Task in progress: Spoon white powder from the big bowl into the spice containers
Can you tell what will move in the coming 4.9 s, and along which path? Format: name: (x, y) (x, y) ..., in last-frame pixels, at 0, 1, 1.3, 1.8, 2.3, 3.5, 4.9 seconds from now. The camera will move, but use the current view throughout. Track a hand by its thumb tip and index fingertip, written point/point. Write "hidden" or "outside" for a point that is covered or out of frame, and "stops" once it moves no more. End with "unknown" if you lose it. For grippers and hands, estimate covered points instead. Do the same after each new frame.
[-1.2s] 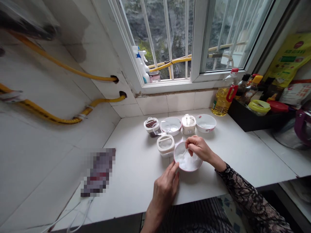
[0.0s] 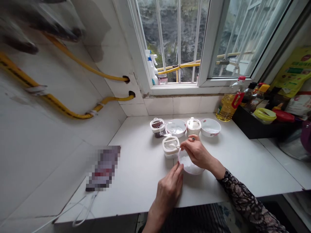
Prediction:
small white plastic spoon: (175, 146) (189, 152) (190, 150) (190, 151) (189, 156) (182, 141) (191, 151)
right hand: (184, 146)/(181, 151) (194, 146)/(192, 151) (197, 144)/(195, 146) (196, 144)/(193, 149) (193, 150)/(191, 155) (189, 143)/(184, 145) (197, 143)/(195, 146)

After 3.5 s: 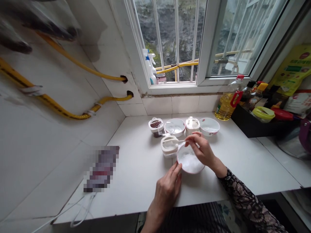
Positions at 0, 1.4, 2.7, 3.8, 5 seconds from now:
small white plastic spoon: (180, 141) (189, 151) (191, 145) (189, 152) (189, 154)
right hand: (187, 142)/(182, 145) (195, 143)/(193, 145) (196, 140)/(193, 143) (195, 144)/(192, 147) (193, 148)/(190, 153)

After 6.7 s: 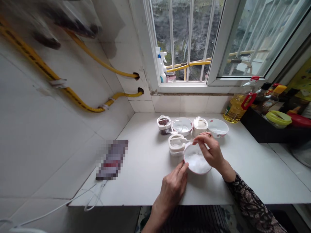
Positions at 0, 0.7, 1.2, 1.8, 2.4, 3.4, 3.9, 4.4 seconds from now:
small white plastic spoon: (188, 140) (192, 154) (193, 155) (197, 149) (185, 139) (193, 155) (195, 155) (197, 150)
right hand: (199, 141)/(194, 143) (198, 149)/(194, 154) (198, 149)/(194, 154) (204, 141)/(201, 143) (195, 139)/(191, 139) (198, 150)/(194, 155) (199, 150)/(196, 155) (204, 142)/(202, 144)

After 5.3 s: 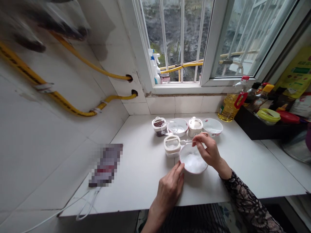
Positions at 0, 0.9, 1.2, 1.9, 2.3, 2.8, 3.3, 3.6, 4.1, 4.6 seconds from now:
small white plastic spoon: (188, 142) (189, 153) (189, 153) (191, 149) (184, 139) (190, 141) (187, 155) (194, 146) (187, 154) (190, 149)
right hand: (196, 141)/(192, 143) (193, 148)/(189, 152) (195, 147)/(192, 151) (198, 142)/(196, 143) (194, 135)/(191, 136) (199, 138)/(195, 138) (191, 151)/(187, 153) (197, 144)/(194, 147) (192, 150)/(190, 155) (193, 146)/(191, 150)

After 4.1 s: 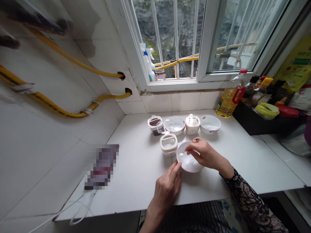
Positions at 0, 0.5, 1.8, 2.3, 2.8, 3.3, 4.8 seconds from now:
small white plastic spoon: (184, 152) (188, 147) (189, 146) (189, 148) (192, 146) (188, 149) (190, 144)
right hand: (190, 148)/(187, 153) (191, 144)/(188, 148) (193, 142)/(194, 143) (192, 143)/(190, 144) (196, 140)/(193, 142) (191, 144)/(188, 146) (196, 138)/(196, 138)

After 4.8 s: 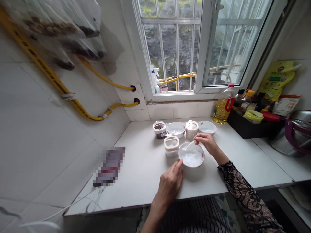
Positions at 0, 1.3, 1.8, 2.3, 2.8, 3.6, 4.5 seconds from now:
small white plastic spoon: (190, 144) (190, 146) (187, 151) (188, 147) (186, 141) (190, 141) (188, 150)
right hand: (194, 138)/(194, 139) (195, 143)/(192, 145) (192, 146)/(189, 147) (195, 141)/(192, 142) (193, 138)/(192, 138) (196, 137)/(193, 139) (193, 145)/(190, 148)

